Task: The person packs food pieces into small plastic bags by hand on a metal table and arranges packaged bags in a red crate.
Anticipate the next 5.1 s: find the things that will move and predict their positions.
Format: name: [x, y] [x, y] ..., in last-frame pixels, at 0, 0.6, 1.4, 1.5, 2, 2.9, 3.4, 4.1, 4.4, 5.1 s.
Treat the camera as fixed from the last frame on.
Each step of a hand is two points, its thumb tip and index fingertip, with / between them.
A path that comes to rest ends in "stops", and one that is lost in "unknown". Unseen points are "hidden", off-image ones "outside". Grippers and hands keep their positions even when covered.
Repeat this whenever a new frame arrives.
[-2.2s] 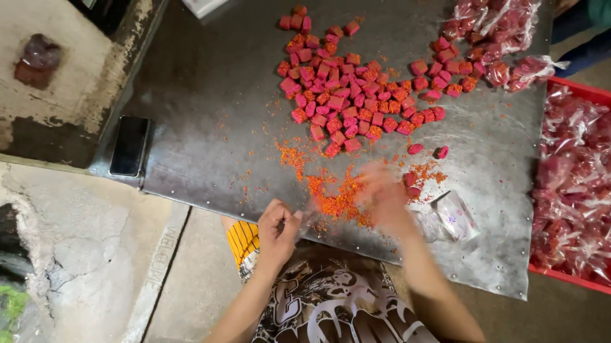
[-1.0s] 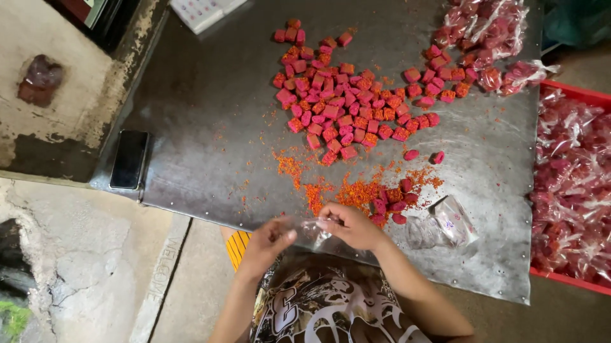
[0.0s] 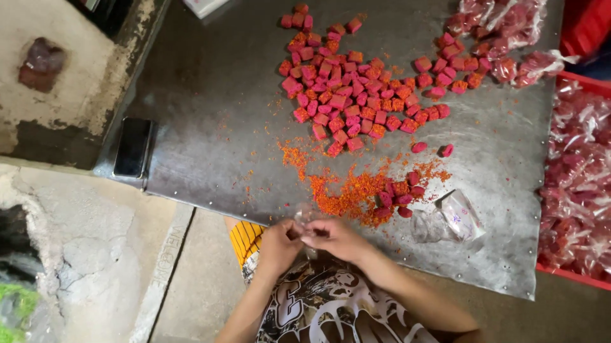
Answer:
small clear plastic bag: [305, 229] [300, 225] [298, 219] [301, 218] [302, 215] [320, 207] [310, 203] [303, 186] [309, 197] [302, 231]
handful of pink food cubes: [345, 147] [345, 147] [339, 144] [328, 150] [333, 144] [322, 214] [304, 200] [295, 178] [305, 192] [300, 236]
left hand: [303, 237]/[298, 235] [282, 237]/[289, 223] [281, 234]/[288, 210] [285, 233]/[291, 209] [286, 231]/[291, 206] [307, 217]/[314, 182] [292, 208]/[293, 197] [310, 226]/[312, 216] [303, 226]/[309, 224] [298, 213]/[297, 217]
right hand: [308, 233]/[308, 230] [315, 220]/[310, 204] [328, 155]/[336, 141] [320, 156]/[331, 147] [325, 149]/[333, 138] [338, 209]/[322, 193] [323, 218]/[326, 214] [330, 204]/[324, 203] [330, 216]/[327, 219] [320, 218]/[315, 219]

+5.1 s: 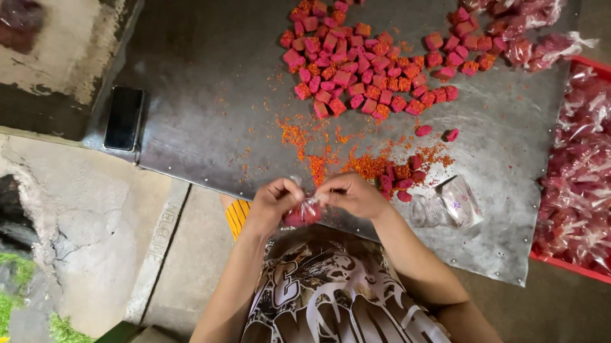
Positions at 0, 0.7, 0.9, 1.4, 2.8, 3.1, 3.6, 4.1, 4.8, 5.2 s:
small clear plastic bag: [304, 211] [311, 225] [312, 228] [318, 240] hidden hidden hidden hidden hidden hidden
handful of pink food cubes: [303, 215] [311, 229] [314, 233] [321, 244] hidden hidden hidden hidden hidden hidden
tied bag of pink food cubes: hidden hidden hidden hidden hidden hidden hidden [514, 203] [514, 203] [574, 203]
left hand: [300, 192]/[299, 196] [300, 202]/[304, 198] [300, 209]/[303, 201] [322, 233]/[318, 224] [344, 239]/[351, 222] [345, 266]/[349, 251] [394, 259]/[404, 243] [472, 223]/[494, 213] [558, 237]/[584, 222] [552, 213]/[566, 187]
right hand: [322, 198]/[317, 199] [313, 195]/[308, 193] [306, 206]/[305, 198] [321, 220]/[323, 225] [463, 284]/[455, 284] [433, 331]/[426, 330] [411, 279]/[405, 278] outside outside outside

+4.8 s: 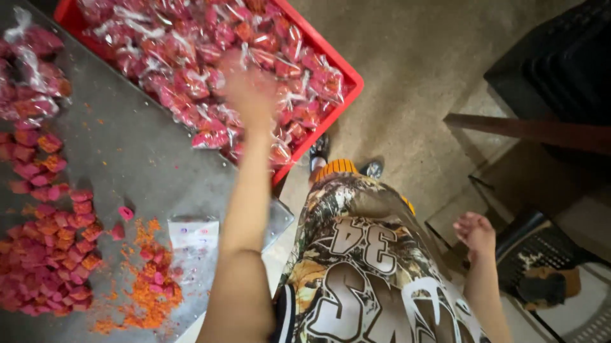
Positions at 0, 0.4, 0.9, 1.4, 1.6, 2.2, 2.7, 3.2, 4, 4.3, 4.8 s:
tied bag of pink food cubes: [211, 138] [199, 84] hidden hidden hidden hidden hidden hidden hidden hidden hidden
tied bag of pink food cubes: hidden hidden [220, 141] [220, 141] [224, 125] [206, 83] hidden hidden hidden hidden hidden
left hand: [264, 81]/[240, 59] [225, 94]/[192, 81] [302, 172]/[300, 144] [305, 161]/[304, 138] [242, 149]/[237, 119] [242, 89]/[214, 64] [229, 34]/[202, 4] outside outside [202, 27]/[149, 3] [200, 47]/[161, 18]
right hand: [469, 213]/[462, 212] [438, 222]/[431, 222] [445, 230]/[440, 229] [441, 233]/[433, 228] [439, 234]/[433, 231] [429, 230]/[428, 225] [417, 221]/[414, 216] [429, 234]/[425, 231] [422, 234]/[419, 231] [418, 250]/[414, 247] [420, 241]/[417, 238]

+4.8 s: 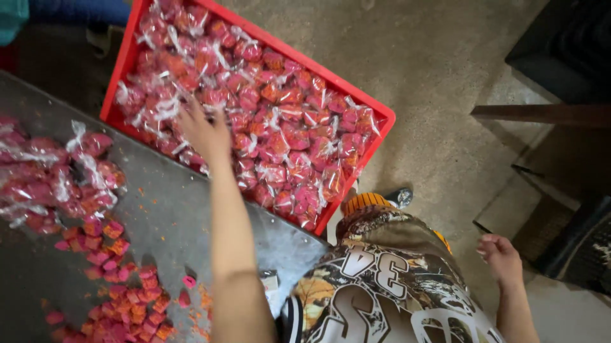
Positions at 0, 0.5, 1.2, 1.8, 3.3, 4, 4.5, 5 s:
stack of empty plastic bags: [270, 284] [270, 284] [270, 284] [270, 284] [260, 221] [263, 208] [263, 204] [277, 211]
left hand: [221, 104]/[188, 93] [270, 131]/[237, 122] [306, 184]/[276, 163] [277, 312]/[262, 303] [284, 237]/[285, 229] [292, 205]/[287, 198] [290, 196]/[289, 194] [300, 207]/[300, 197]
right hand: [486, 236]/[482, 233] [473, 223]/[469, 222] [476, 244]/[470, 245] [443, 252]/[444, 254] [314, 189]/[316, 182] [312, 195]/[307, 181] [302, 199]/[302, 173] [314, 189]/[312, 185]

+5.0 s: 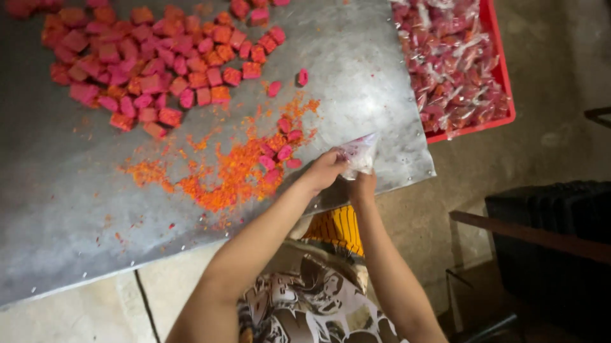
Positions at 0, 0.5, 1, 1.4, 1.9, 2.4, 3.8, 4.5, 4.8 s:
stack of empty plastic bags: [357, 155] [289, 194] [261, 244] outside outside outside outside outside outside
small clear plastic bag: hidden hidden hidden hidden hidden hidden hidden [215, 219] [228, 236]
left hand: [349, 163]/[353, 155] [300, 186]/[295, 167] [295, 236]/[298, 222] [246, 235]/[252, 227] [226, 210]/[232, 201] [265, 220]/[248, 198] [155, 188]/[163, 198] [142, 222]/[143, 219] [218, 241]/[219, 224]
right hand: [362, 160]/[357, 153] [304, 186]/[310, 165] [321, 152]/[338, 139] [316, 193]/[327, 149] [244, 214]/[250, 209] [258, 151]/[268, 176] [213, 168]/[227, 173] [228, 170]/[236, 175] [210, 209]/[215, 201]

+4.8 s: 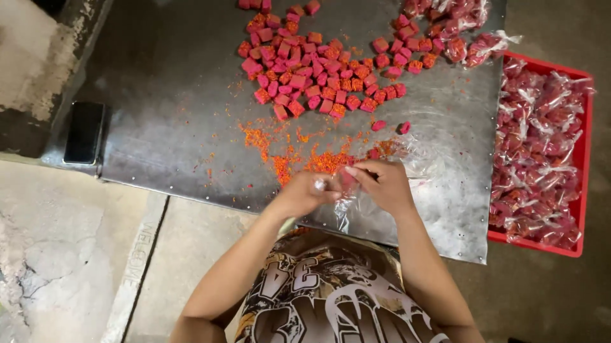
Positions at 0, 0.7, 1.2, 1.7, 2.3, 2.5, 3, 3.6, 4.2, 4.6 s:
stack of empty plastic bags: [287, 223] [268, 212] [248, 208] [264, 217] [277, 199] [269, 197] [287, 221] [249, 203] [257, 178] [285, 227]
small clear plastic bag: [345, 198] [326, 198] [305, 179] [321, 194] [336, 182] [334, 180] [324, 176] [315, 175] [331, 151] [342, 174]
handful of pink food cubes: [360, 104] [360, 104] [346, 123] [355, 127] [344, 180] [333, 166] [323, 167] [311, 171] [324, 140] [340, 165]
left hand: [340, 196]/[339, 188] [319, 199]/[314, 195] [290, 193]/[297, 169] [309, 200]/[314, 177] [326, 196]/[334, 159] [315, 198]/[331, 156] [312, 189]/[320, 157] [305, 185]/[306, 161] [322, 178]/[329, 168] [324, 195]/[331, 190]
right hand: [349, 171]/[352, 170] [335, 209]/[338, 194] [336, 141]/[343, 118] [348, 132]/[359, 118] [352, 167]/[336, 169] [349, 167]/[331, 169] [370, 124]/[370, 106] [319, 198]/[329, 183] [345, 159]/[338, 154] [352, 189]/[342, 185]

